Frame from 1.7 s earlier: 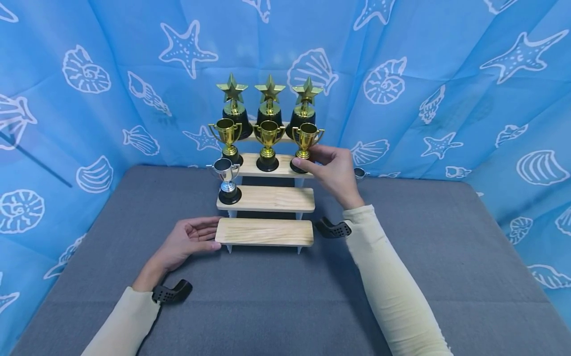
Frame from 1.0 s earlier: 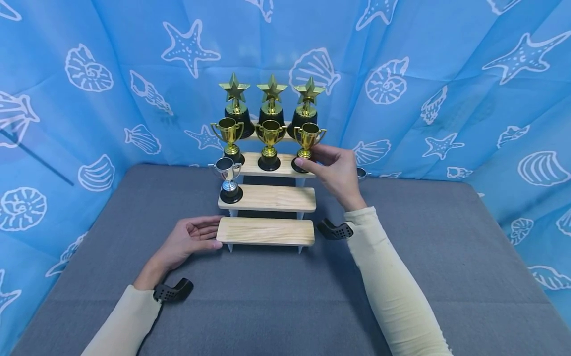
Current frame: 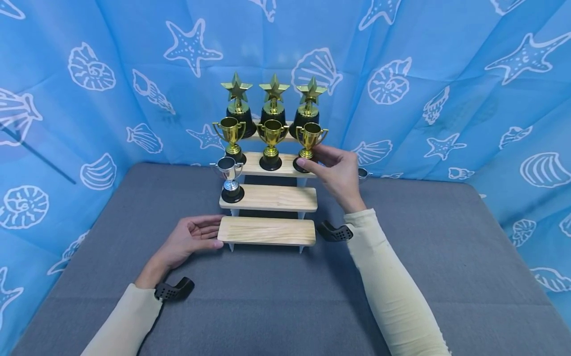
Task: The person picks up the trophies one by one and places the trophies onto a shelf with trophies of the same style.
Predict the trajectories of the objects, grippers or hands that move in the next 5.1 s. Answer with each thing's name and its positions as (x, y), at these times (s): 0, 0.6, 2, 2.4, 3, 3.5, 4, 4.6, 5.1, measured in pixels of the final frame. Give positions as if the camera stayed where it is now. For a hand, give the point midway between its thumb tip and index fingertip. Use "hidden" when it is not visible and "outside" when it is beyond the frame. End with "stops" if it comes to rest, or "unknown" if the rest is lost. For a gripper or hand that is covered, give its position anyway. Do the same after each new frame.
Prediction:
right hand: (309, 153) (314, 156) (348, 165) (363, 163) (371, 165) (369, 170) (365, 172) (364, 174) (358, 182)

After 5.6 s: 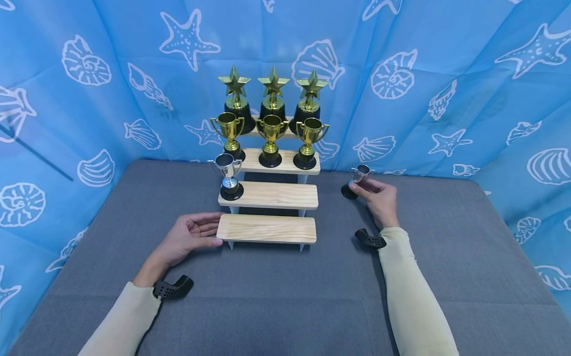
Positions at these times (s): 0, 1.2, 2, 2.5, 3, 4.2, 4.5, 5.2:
silver cup trophy: (355, 182) (354, 182) (356, 170) (356, 162) (354, 160) (310, 177) (300, 180) (280, 179)
right hand: (360, 181) (357, 184) (358, 172) (358, 164) (353, 163) (312, 182) (301, 184) (281, 183)

